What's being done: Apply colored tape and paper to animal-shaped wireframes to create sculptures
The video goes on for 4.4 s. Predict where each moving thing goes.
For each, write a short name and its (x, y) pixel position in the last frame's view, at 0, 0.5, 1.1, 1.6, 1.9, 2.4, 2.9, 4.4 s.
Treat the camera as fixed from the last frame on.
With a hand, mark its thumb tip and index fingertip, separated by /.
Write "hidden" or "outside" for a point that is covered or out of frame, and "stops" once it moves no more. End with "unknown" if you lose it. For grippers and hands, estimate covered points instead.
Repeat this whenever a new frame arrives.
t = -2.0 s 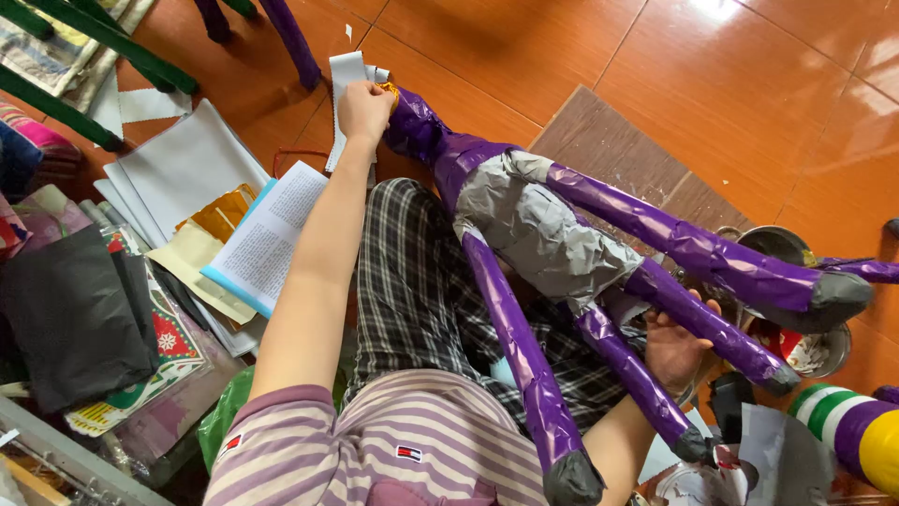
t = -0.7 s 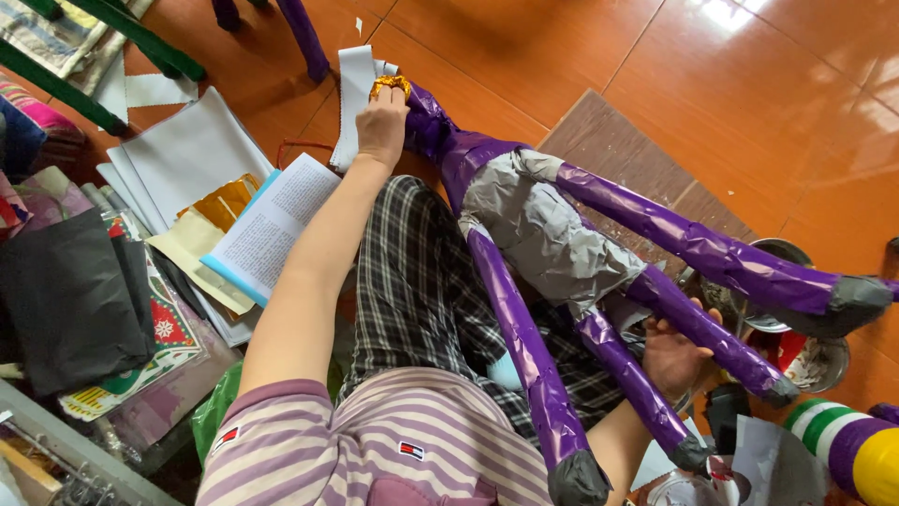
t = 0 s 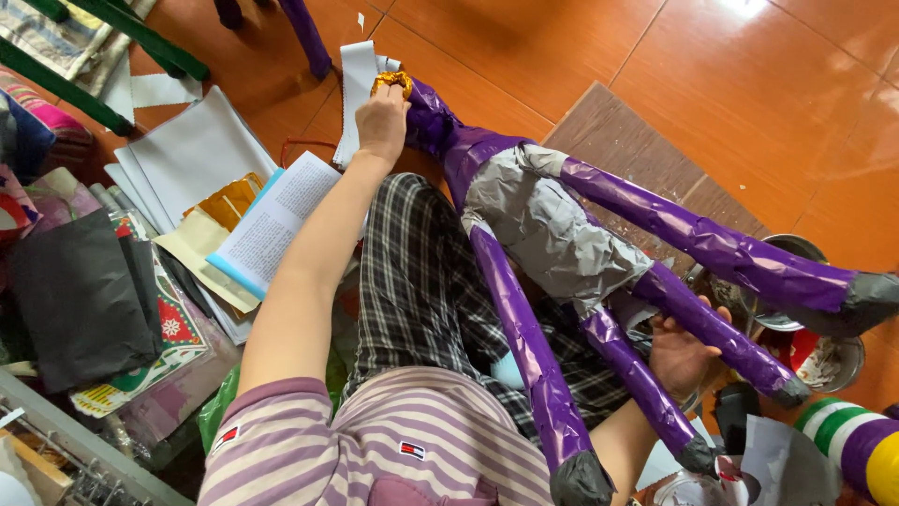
left hand: (410, 106)/(399, 98) (411, 97)/(396, 91) (392, 84)/(396, 89) (376, 100)/(379, 103) (380, 100)/(379, 98) (383, 97)/(373, 85) (399, 98)/(394, 71) (393, 70)/(394, 75)

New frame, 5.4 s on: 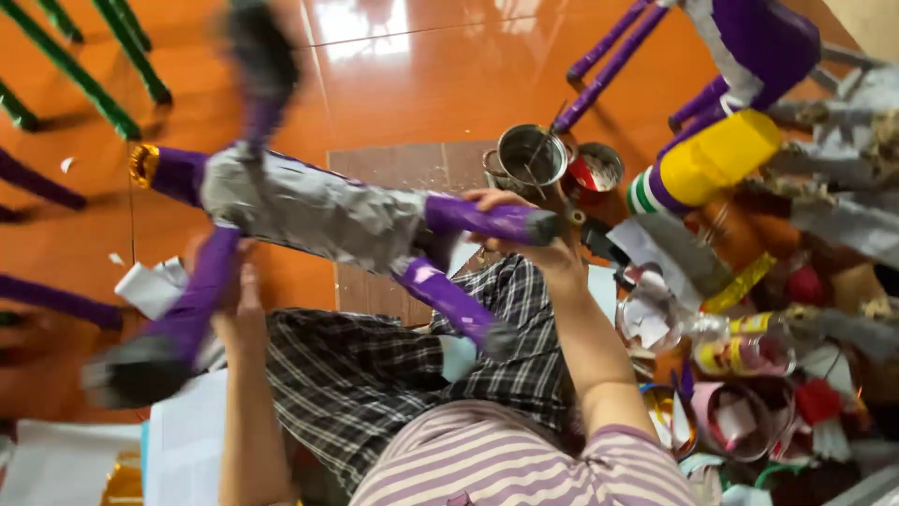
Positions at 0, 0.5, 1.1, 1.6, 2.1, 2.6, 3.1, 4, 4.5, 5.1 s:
purple paper horse sculpture: (320, 211) (239, 142) (268, 158) stops
purple paper strip with white back: (464, 254) (464, 254) (460, 251) (458, 250) (420, 286) (426, 277) (430, 260) (419, 258) (414, 252) (411, 254)
spare white paper strips: hidden hidden hidden hidden hidden (576, 230) (605, 301) (610, 308) stops
thin glue applicator stick: (537, 183) (537, 183) (537, 183) (537, 183) (537, 183) (537, 183) (537, 183) (525, 179) (499, 230) (422, 248)
left hand: (251, 258)/(240, 257) (266, 306)/(238, 298) (288, 293)/(289, 296) (325, 299)/(326, 310) (406, 296)/(404, 292) (405, 298)/(404, 287) (415, 299)/(411, 275) (421, 284)/(413, 284) (420, 279)/(415, 274) (421, 275)/(416, 271)
right hand: (477, 248)/(473, 209) (302, 243)/(275, 219) (462, 258)/(473, 269) (427, 279)/(431, 276) (418, 291)/(422, 284) (593, 252)/(594, 245) (602, 308)/(610, 307) (526, 213)/(526, 208) (509, 227)/(500, 222) (459, 278)/(452, 268)

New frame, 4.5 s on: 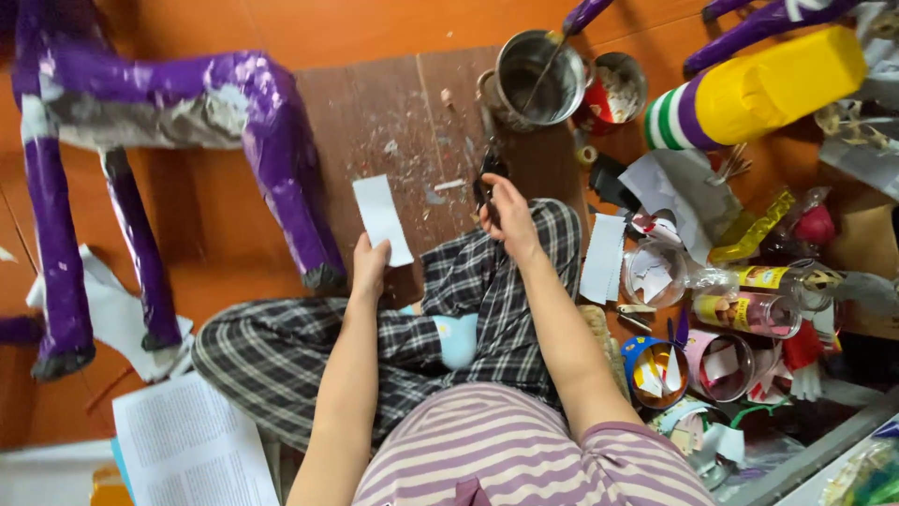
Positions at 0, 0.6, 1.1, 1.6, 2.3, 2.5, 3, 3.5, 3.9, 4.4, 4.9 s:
purple paper strip with white back: (381, 219) (378, 217) (391, 219) (382, 213) (370, 215) (373, 217) (379, 222) (373, 218) (374, 219) (398, 235) (436, 320)
thin glue applicator stick: (486, 197) (393, 220) (377, 213) (410, 267) (414, 261) (385, 214) (379, 230) (378, 236) (462, 143) (540, 118) (540, 118)
left hand: (390, 241)/(384, 232) (391, 235)/(384, 228) (392, 235)/(393, 234) (391, 229)/(392, 234) (374, 234)/(378, 236) (379, 235)/(382, 237) (377, 241)/(378, 243) (377, 237)/(377, 240) (383, 233)/(383, 231) (397, 229)/(395, 229) (320, 208)/(261, 178)
right hand: (496, 187)/(484, 177) (437, 249)/(428, 235) (426, 253)/(408, 223) (454, 291)/(442, 277) (460, 306)/(438, 281) (412, 248)/(403, 233) (414, 259)/(396, 242) (425, 268)/(405, 250) (457, 183)/(449, 162) (435, 263)/(412, 252) (438, 273)/(436, 275)

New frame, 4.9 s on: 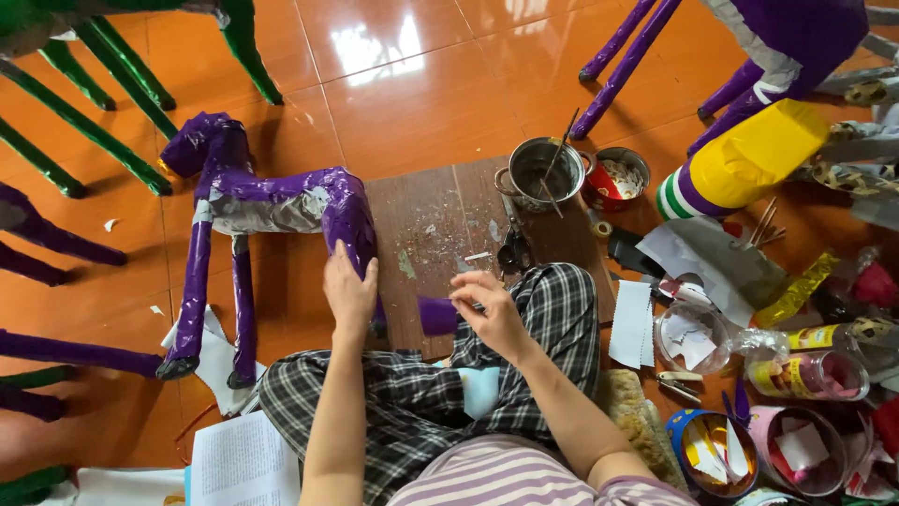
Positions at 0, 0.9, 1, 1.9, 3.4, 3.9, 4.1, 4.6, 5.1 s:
purple paper horse sculpture: (278, 201) (305, 125) (327, 135) (345, 154) (345, 149) (358, 172) (369, 171) (376, 175) (378, 179)
purple paper strip with white back: (438, 315) (454, 369) (450, 378) (350, 205) (371, 212) (382, 231) (374, 222) hidden hidden
left hand: (374, 261)/(336, 240) (308, 233)/(262, 203) (333, 243)/(290, 209) (365, 284)/(322, 259) (357, 191)/(327, 155) (365, 219)/(282, 188) (382, 232)/(301, 185) (376, 230)/(304, 190) (376, 232)/(306, 192)
right hand: (454, 301)/(451, 301) (451, 353)/(446, 354) (445, 359)/(439, 361) (352, 165)/(360, 165) (363, 190)/(346, 150) (405, 255)/(391, 196) (375, 279)/(365, 252) (391, 249)/(381, 229) (377, 248)/(385, 240)

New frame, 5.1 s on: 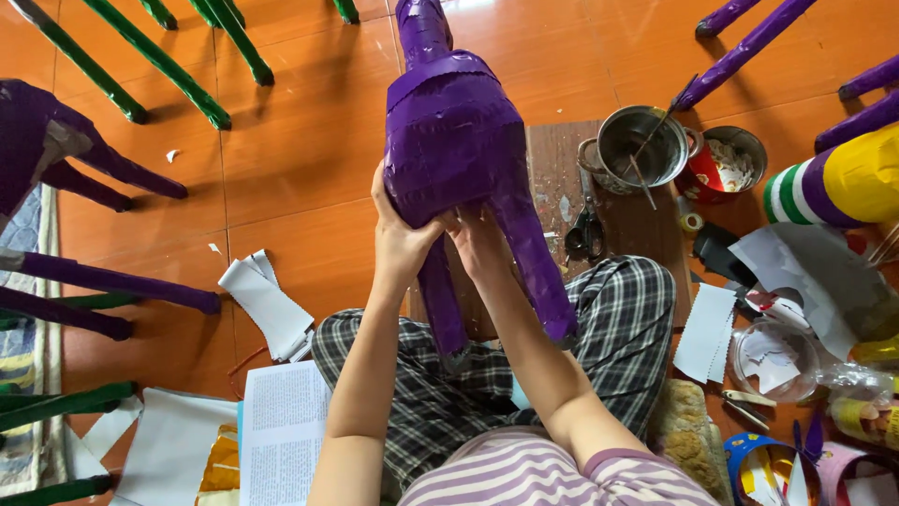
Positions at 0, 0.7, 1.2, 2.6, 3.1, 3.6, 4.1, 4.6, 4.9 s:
purple paper horse sculpture: (454, 141) (407, 86) (352, 83) (371, 101) (383, 100) (383, 98) (397, 104) (436, 91) (422, 80)
left hand: (452, 211)/(378, 155) (412, 206)/(400, 191) (383, 198)/(381, 196) (400, 214)/(380, 197) (416, 216)/(389, 198) (410, 212)/(388, 196) (376, 210)/(387, 201) (484, 258)/(455, 237) (426, 235)/(391, 219)
right hand: (440, 216)/(450, 209) (418, 146)/(420, 151) (376, 132)/(389, 118) (398, 183)/(394, 164) (416, 149)/(409, 164) (419, 163)/(424, 161) (431, 234)/(434, 237) (448, 283)/(442, 251) (510, 327)/(493, 248)

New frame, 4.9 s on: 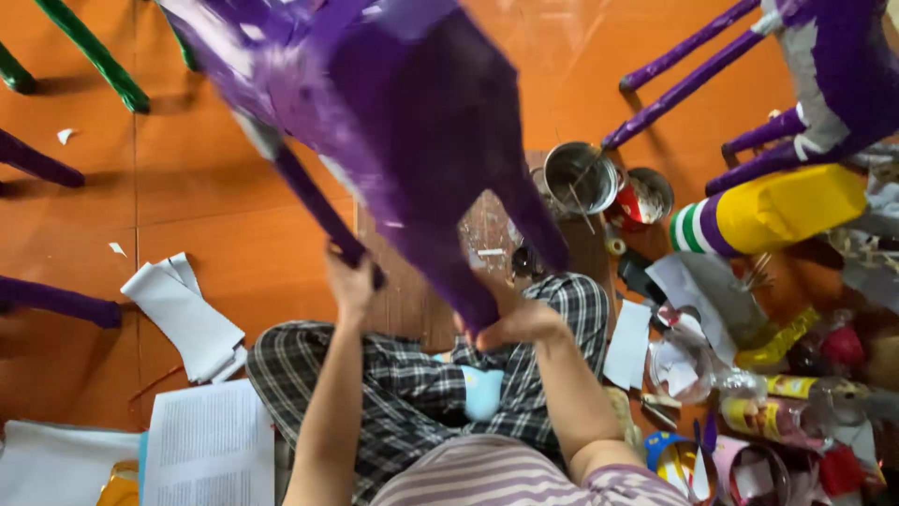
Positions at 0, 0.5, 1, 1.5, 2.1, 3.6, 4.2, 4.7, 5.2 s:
purple paper horse sculpture: (386, 98) (400, 150) (422, 166) (401, 151) (385, 122) outside outside (719, 45) (719, 45)
left hand: (374, 252)/(338, 233) (339, 273)/(318, 259) (332, 271)/(318, 259) (333, 271)/(314, 261) (341, 268)/(323, 249) (437, 286)/(434, 279) (440, 293)/(436, 284) stops
right hand: (469, 348)/(453, 270) (448, 247)/(463, 236) (446, 239)/(459, 230) (459, 266)/(466, 255) (361, 248)/(359, 230) outside outside (656, 6)/(680, 16) (522, 275)/(519, 275)

